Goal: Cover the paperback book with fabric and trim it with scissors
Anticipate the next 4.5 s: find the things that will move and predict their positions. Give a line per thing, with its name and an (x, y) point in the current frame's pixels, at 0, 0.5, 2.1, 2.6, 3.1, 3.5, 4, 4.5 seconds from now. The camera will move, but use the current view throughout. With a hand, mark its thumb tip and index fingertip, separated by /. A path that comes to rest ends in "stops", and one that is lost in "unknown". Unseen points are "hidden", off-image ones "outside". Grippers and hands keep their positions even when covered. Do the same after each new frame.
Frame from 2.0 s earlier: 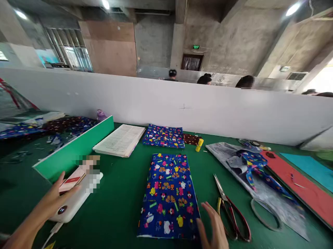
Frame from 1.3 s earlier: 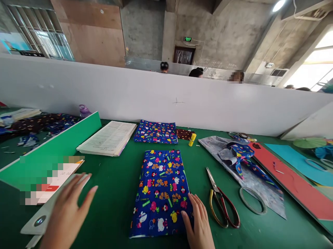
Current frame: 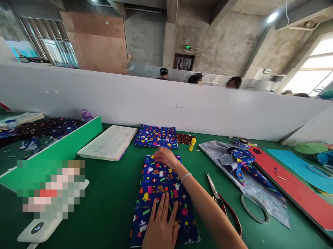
book covered in blue cartoon fabric: (163, 196) (163, 196) (165, 184) (165, 185) (160, 184) (153, 131) (151, 137) (153, 136)
right hand: (164, 148)/(164, 149) (193, 169)/(191, 166) (162, 146)/(163, 142) (165, 150)/(164, 151) unknown

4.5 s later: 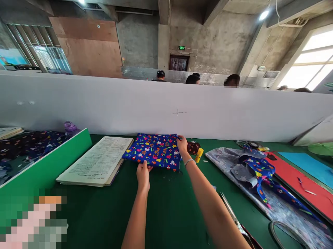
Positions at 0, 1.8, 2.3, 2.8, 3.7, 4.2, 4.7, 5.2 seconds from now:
white paperback book: (97, 160) (96, 163) (111, 193) outside (183, 236) outside stops
blue cartoon fabric sheet with pale backing: (258, 185) (258, 185) (258, 185) (258, 185) (258, 185) (263, 182) (286, 200) (221, 228)
left hand: (147, 158)/(147, 163) (142, 145)/(137, 150) (181, 218)/(185, 242) unknown
right hand: (176, 137)/(177, 136) (97, 188)/(93, 188) unknown

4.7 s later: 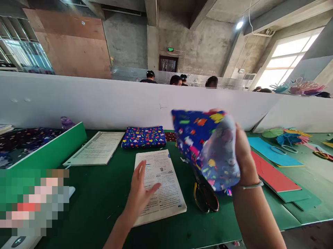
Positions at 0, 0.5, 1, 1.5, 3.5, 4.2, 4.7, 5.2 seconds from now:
blue cartoon fabric sheet with pale backing: (208, 149) (185, 180) (177, 190) (163, 181) (159, 185) (159, 185) (157, 182) (149, 178)
left hand: (155, 181)/(144, 163) (136, 188)/(134, 189) (112, 199)/(110, 194) unknown
right hand: (218, 118)/(206, 114) (175, 170)/(172, 156) (214, 205)/(204, 193) (195, 131)/(191, 127) unknown

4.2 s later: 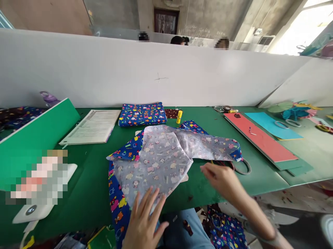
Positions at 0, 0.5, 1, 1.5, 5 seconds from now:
blue cartoon fabric sheet with pale backing: (159, 158) (158, 157) (150, 154) (147, 147) (176, 160)
left hand: (155, 219)/(160, 202) (135, 202)/(141, 205) (139, 190)/(149, 186) (135, 168)/(139, 162) (92, 188)/(104, 169)

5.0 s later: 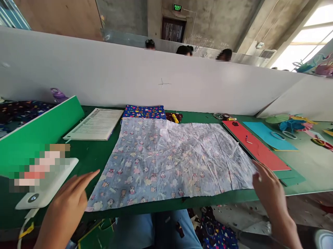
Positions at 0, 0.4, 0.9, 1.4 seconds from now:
left hand: (92, 181)/(105, 164) (135, 158)/(132, 148) stops
right hand: (252, 174)/(249, 161) (180, 160)/(181, 150) (180, 161)/(181, 151) unknown

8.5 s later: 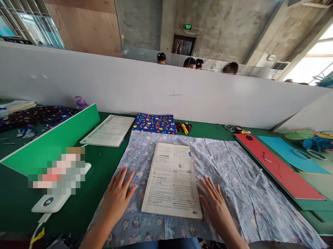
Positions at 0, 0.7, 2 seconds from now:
right hand: (200, 197)/(200, 181) (197, 197)/(197, 181) (194, 181)/(195, 175)

